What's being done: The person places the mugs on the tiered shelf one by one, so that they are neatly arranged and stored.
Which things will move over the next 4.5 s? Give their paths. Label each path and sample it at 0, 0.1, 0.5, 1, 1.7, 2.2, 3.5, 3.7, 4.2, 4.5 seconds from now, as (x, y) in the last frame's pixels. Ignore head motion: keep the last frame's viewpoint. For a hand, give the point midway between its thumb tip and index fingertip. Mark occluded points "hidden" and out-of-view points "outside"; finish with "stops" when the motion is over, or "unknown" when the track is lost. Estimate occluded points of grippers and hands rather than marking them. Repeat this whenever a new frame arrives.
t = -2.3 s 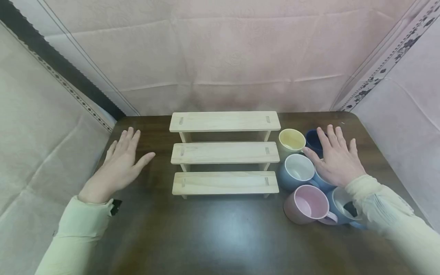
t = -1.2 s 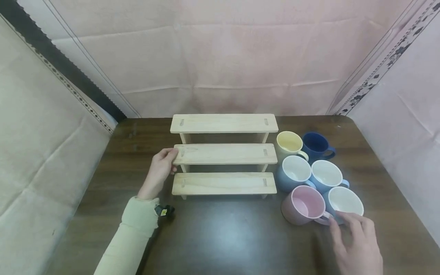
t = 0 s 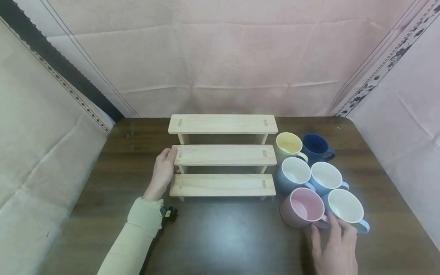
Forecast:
pink mug: (302, 207) (300, 207) (299, 207) (298, 208) (296, 193) (268, 161) (212, 112) (211, 110) stops
right hand: (320, 221) (319, 222) (318, 227) (317, 230) (319, 211) (293, 174) (228, 118) (226, 116) stops

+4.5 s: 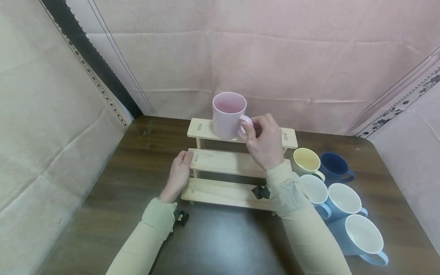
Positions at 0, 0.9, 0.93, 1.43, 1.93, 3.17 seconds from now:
light blue mug: (357, 235) (357, 235) (357, 235) (357, 235) (357, 235) (364, 243)
right hand: (244, 125) (264, 147) (267, 150) (341, 200) (389, 241) (378, 253)

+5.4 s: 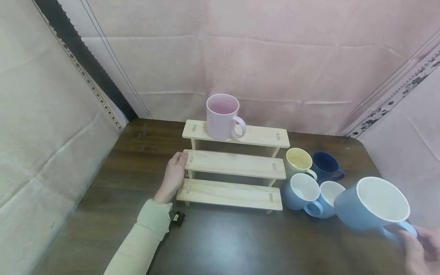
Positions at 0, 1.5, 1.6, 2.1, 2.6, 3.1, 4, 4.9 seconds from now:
light blue mug: hidden (290, 128) (285, 126) (270, 121) (266, 121) stops

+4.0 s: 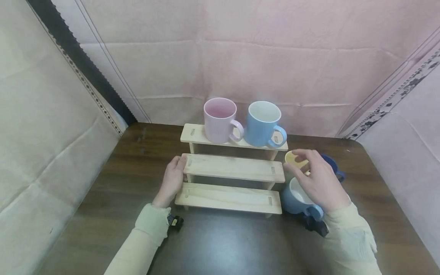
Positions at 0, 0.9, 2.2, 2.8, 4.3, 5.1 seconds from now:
light blue mug: (298, 197) (298, 197) (301, 195) (299, 196) (307, 196) (303, 185)
right hand: (288, 158) (318, 204) (316, 212) (310, 219) (318, 222) (315, 215)

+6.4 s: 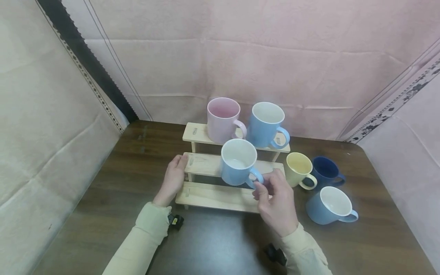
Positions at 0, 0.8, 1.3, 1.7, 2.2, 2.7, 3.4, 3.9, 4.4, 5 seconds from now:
light blue mug: (238, 162) (221, 158) stops
light blue mug: (329, 205) (329, 205) (329, 205) (329, 205) (329, 205) (329, 205) (331, 207) (329, 210) (325, 207) (322, 192)
right hand: (253, 183) (234, 177) (233, 177) (262, 182) (341, 200) (360, 212) (354, 215) (348, 226) (345, 224) (342, 213)

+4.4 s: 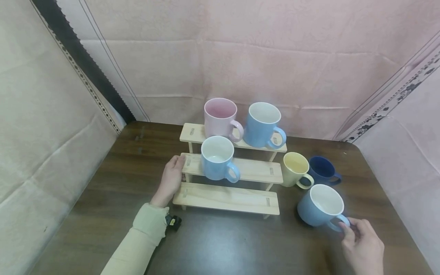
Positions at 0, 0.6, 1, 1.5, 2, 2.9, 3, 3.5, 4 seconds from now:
light blue mug: (321, 205) (318, 191) (294, 180) (267, 169) (261, 163) stops
right hand: (342, 223) (338, 212) (314, 199) (287, 183) (280, 177) (276, 174) (276, 174) (306, 177) (310, 182)

